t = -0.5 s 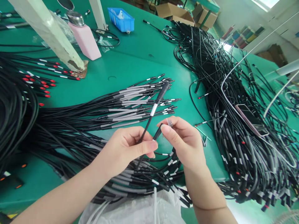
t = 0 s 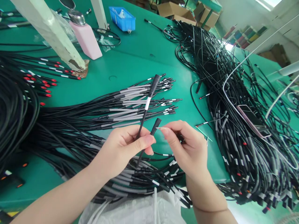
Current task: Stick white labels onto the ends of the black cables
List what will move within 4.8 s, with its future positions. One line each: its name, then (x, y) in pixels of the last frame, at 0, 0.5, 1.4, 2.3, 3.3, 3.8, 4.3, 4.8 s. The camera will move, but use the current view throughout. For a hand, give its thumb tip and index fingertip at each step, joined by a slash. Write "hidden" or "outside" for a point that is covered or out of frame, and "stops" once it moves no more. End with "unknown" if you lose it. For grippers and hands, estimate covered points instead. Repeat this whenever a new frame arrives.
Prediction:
black two-ended cable with white label: (143, 119) (141, 118) (140, 118) stops
right hand: (161, 129)/(162, 134) (158, 132)/(159, 139) (163, 128)/(163, 134) (165, 126)/(166, 133) (161, 130)/(164, 137) (159, 131)/(162, 139) stops

